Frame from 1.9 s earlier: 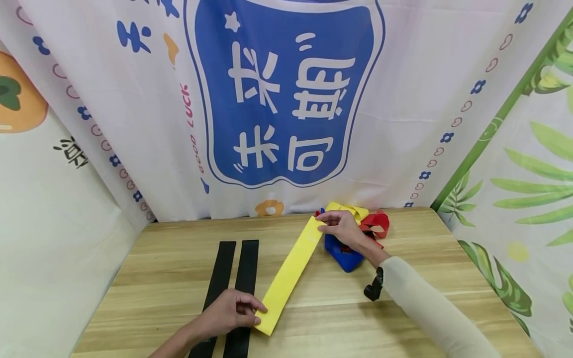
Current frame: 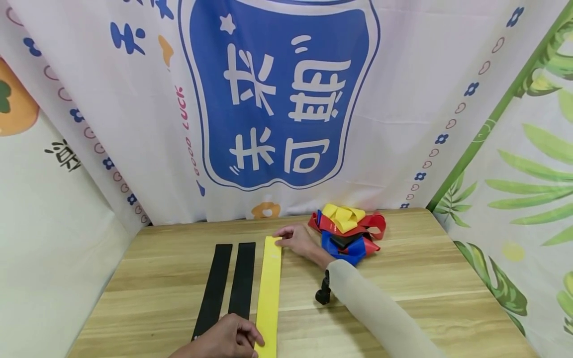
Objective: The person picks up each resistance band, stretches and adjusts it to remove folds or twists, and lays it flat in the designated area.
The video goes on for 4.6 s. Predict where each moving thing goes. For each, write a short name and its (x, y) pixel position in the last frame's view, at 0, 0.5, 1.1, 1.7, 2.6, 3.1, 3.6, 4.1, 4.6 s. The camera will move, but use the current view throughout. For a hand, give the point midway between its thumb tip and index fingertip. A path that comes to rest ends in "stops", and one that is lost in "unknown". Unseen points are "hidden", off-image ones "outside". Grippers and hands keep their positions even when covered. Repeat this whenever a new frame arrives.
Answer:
left hand: (252, 349) (250, 351) (250, 353) (252, 346) (265, 296) (276, 271) (289, 246) (302, 228) (316, 224)
right hand: (266, 239) (262, 241) (259, 242) (260, 243) (284, 238) (308, 234) (326, 230) (344, 224) (357, 220)

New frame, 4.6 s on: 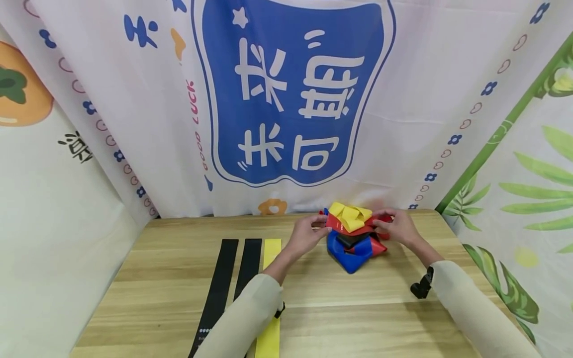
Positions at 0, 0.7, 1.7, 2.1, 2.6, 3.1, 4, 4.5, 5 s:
right hand: (364, 219) (376, 215) (381, 219) (381, 222) (381, 221) (383, 220) (389, 220) (398, 219) (401, 218)

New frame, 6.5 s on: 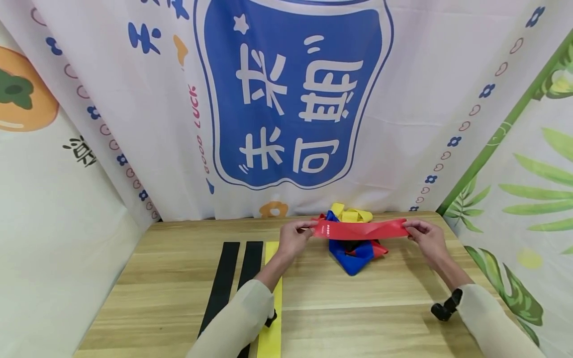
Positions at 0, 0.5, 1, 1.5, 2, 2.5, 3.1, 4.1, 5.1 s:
red resistance band: (361, 231) (354, 229) (350, 231) (348, 236) (346, 242) (340, 249) (328, 254) (315, 263) (307, 274)
left hand: (308, 225) (304, 226) (296, 228) (296, 237) (297, 255) (296, 271) (291, 284) (285, 300) (285, 323)
right hand: (395, 225) (390, 227) (387, 229) (387, 225) (381, 221) (370, 216) (354, 215) (332, 215) (312, 220)

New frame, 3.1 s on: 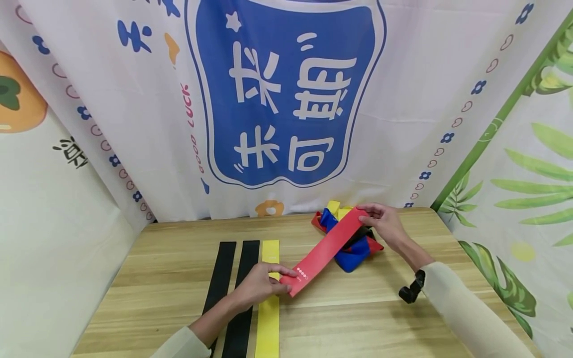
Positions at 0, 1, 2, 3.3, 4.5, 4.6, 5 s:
red resistance band: (324, 252) (312, 261) (303, 273) (294, 289) (292, 293) stops
left hand: (287, 283) (282, 299) (282, 321) (285, 339) (285, 346) (284, 346) (284, 339)
right hand: (349, 213) (328, 213) (308, 218) (287, 234) (282, 239) stops

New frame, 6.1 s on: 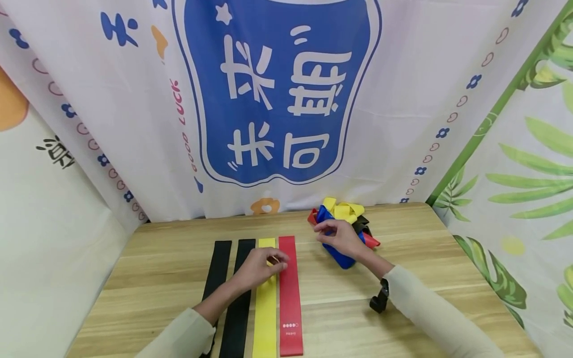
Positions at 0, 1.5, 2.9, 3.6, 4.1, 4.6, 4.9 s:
blue resistance band: (338, 254) (338, 254) (336, 251) (339, 250) (338, 249) (338, 245) (341, 235)
left hand: (281, 264) (307, 216) (313, 212) (319, 212) (318, 214) (307, 206) (299, 202)
right hand: (308, 233) (345, 254) (342, 259) (342, 261) (342, 261) (348, 258) (353, 252)

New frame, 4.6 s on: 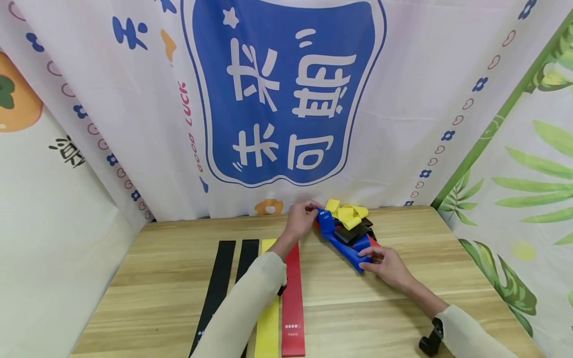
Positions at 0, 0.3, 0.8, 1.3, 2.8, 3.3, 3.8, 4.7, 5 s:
blue resistance band: (340, 245) (342, 235) (341, 227) (340, 221) (335, 226) (329, 225) (328, 231) (327, 239) (328, 241)
left hand: (311, 208) (303, 203) (297, 199) (291, 194) (284, 198) (278, 199) (280, 214) (284, 232) (285, 236)
right hand: (351, 260) (357, 254) (361, 243) (361, 235) (359, 239) (365, 232) (370, 230) stops

